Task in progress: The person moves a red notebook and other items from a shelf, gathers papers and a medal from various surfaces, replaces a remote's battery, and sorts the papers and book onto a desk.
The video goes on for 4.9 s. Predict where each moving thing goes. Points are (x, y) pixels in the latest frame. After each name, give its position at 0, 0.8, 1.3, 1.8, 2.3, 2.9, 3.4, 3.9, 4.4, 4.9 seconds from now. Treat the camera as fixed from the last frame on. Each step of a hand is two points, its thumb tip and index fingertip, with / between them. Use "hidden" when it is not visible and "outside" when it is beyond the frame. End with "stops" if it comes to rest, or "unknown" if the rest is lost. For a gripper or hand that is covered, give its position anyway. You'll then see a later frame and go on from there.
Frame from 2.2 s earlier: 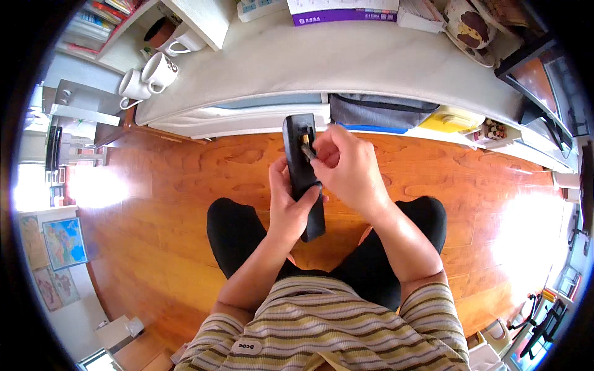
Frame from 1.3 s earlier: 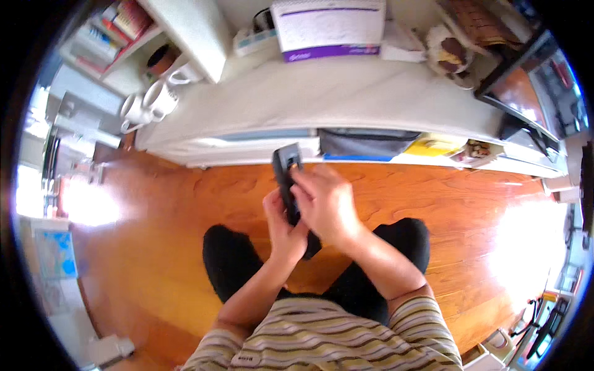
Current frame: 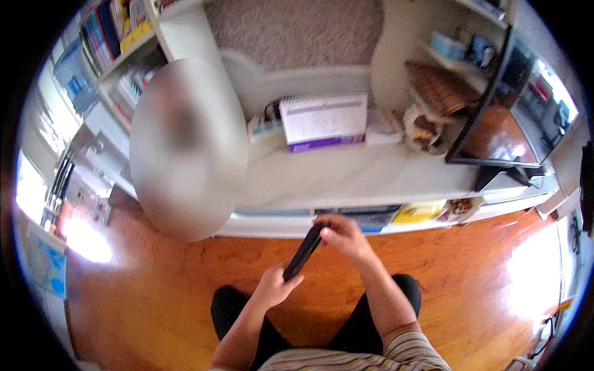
black remote control: (304, 252) (320, 170) (333, 161) (555, 76) (461, 10) (432, 2) (434, 8) (431, 4) outside outside
left hand: (304, 274)/(302, 268) (309, 193)/(319, 157) (283, 208)/(290, 137) (87, 353)/(127, 228) outside (379, 11)/(369, 11) (365, 1)/outside outside (375, 15)/(371, 11) (382, 14)/(384, 19)
right hand: (318, 233)/(314, 221) (329, 194)/(331, 169) (375, 220)/(370, 158) unknown

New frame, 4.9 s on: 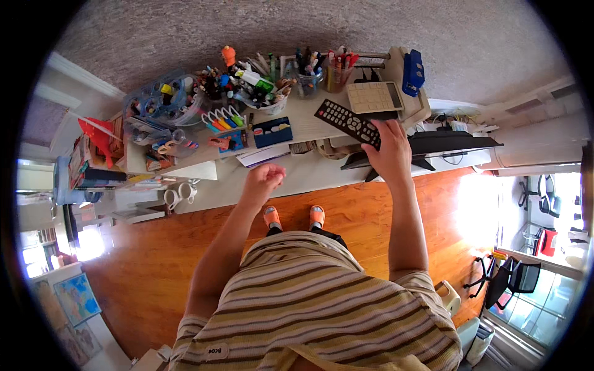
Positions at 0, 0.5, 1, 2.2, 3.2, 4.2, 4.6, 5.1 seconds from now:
black remote control: (351, 124) (327, 141) (318, 137) (303, 113) stops
left hand: (279, 176)/(281, 171) (318, 180)/(317, 164) (293, 161)/(297, 148) (229, 159)/(220, 150) (223, 155)/(219, 148) (218, 231)/(222, 223) outside outside
right hand: (366, 145)/(375, 124) (322, 154)/(342, 139) (324, 147)/(319, 146) (278, 145)/(276, 145) (243, 154)/(245, 142) (261, 161)/(273, 163) (262, 180)/(273, 180) (264, 191)/(274, 190)

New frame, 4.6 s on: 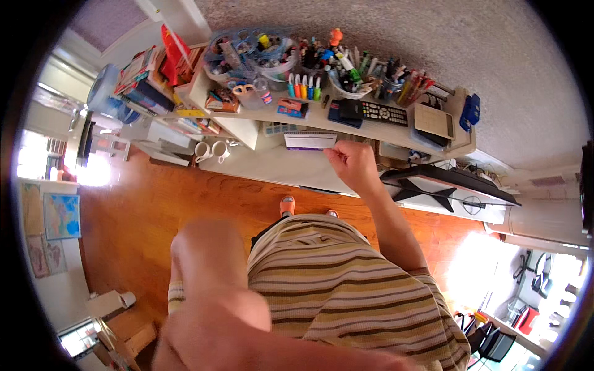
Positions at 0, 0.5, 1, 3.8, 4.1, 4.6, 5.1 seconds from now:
left hand: outside outside outside/(415, 359) unknown
right hand: (328, 152)/(337, 157) (326, 163)/(334, 166) (331, 168)/(341, 172) (116, 221)/(118, 216) (118, 265)/(116, 260) (145, 320)/(144, 319) (145, 330)/(145, 329)

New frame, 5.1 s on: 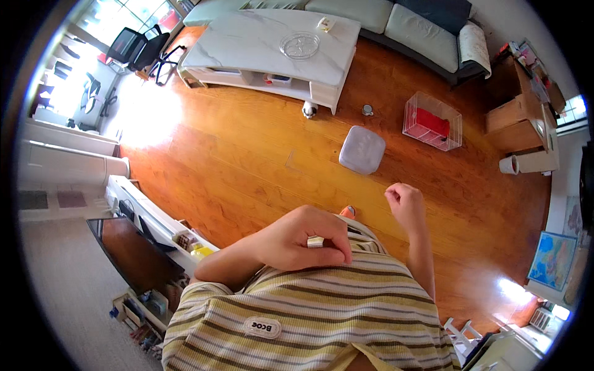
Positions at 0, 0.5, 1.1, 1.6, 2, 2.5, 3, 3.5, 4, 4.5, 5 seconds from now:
left hand: (343, 255)/(344, 257) (340, 215)/(311, 223) (234, 184)/(234, 210) (154, 182)/(159, 197) (124, 138)/(131, 149) (106, 106)/(110, 109) (108, 90)/(110, 87) (113, 82)/(115, 82) (124, 49)/(126, 47) (139, 30)/(142, 26) (166, 10)/(170, 9)
right hand: (388, 194)/(391, 194) (367, 190)/(370, 186) (297, 182)/(299, 175) (213, 142)/(214, 136) (169, 94)/(172, 90) (125, 78)/(126, 76) (64, 58)/(63, 55) (112, 18)/(113, 14) (160, 7)/(161, 7) (166, 12)/(169, 12) (191, 2)/(193, 3)

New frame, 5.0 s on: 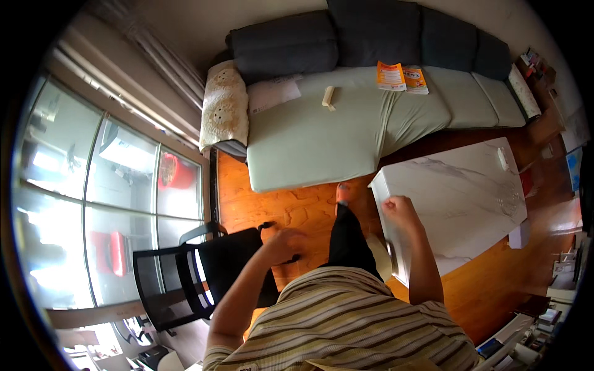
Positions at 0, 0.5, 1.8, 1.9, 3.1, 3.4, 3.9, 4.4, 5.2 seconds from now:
cream roll with ribbon: (329, 96) (329, 96) (321, 80) (320, 81) (326, 105) (328, 112) (328, 115) (323, 107) (306, 97)
award certificate: (286, 80) (286, 80) (286, 80) (286, 80) (286, 80) (286, 80) (280, 85) (282, 121) (280, 125)
left hand: (304, 245)/(304, 233) (321, 115)/(318, 118) (318, 85)/(321, 87) (319, 85)/(321, 87) (285, 108)/(286, 109) (269, 103)/(271, 104) (267, 98)/(268, 100) (271, 149)/(271, 152) (273, 150)/(274, 151)
right hand: (382, 205)/(383, 205) (353, 120)/(353, 123) (329, 82)/(327, 88) (327, 81)/(326, 89) (323, 101)/(324, 105) (325, 109)/(325, 112) (325, 112)/(325, 116) (316, 106)/(318, 106) (298, 95)/(303, 93)

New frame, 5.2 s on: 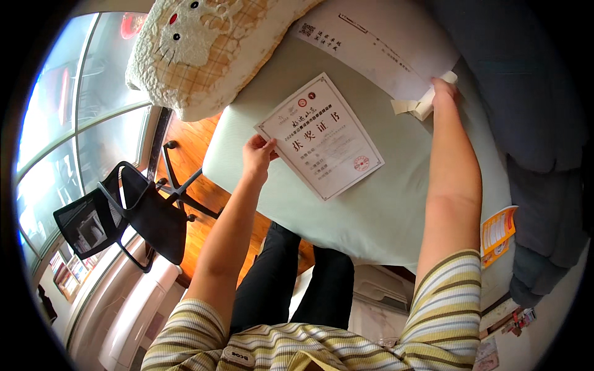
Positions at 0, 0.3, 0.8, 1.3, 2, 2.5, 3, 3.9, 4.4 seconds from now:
cream roll with ribbon: (433, 96) (432, 98) (390, 189) (381, 73) (419, 170) (451, 236) (457, 236) (371, 369) hidden
award certificate: (320, 136) (319, 141) (322, 207) (340, 211) (380, 196) (476, 265) (480, 264) outside outside
large white paper with red seal: (381, 42) (383, 44) (349, 122) (344, 116) (326, 115) (417, 165) (413, 142) (494, 351) outside
orange workbook: (497, 235) (497, 235) (497, 235) (497, 235) (497, 235) (497, 235) (505, 233) outside outside
left hand: (274, 138)/(276, 135) (271, 138)/(273, 135) (283, 185)/(285, 184) (307, 197)/(311, 194) (299, 173)/(305, 174) (399, 199)/(405, 186) (404, 204)/(408, 193) (453, 352)/(481, 351) outside
right hand: (432, 80)/(441, 84) (426, 79)/(430, 82) (386, 177)/(390, 175) (382, 81)/(386, 68) (428, 146)/(424, 151) (468, 238)/(468, 236) (480, 229)/(479, 233) (403, 364)/(409, 358) outside

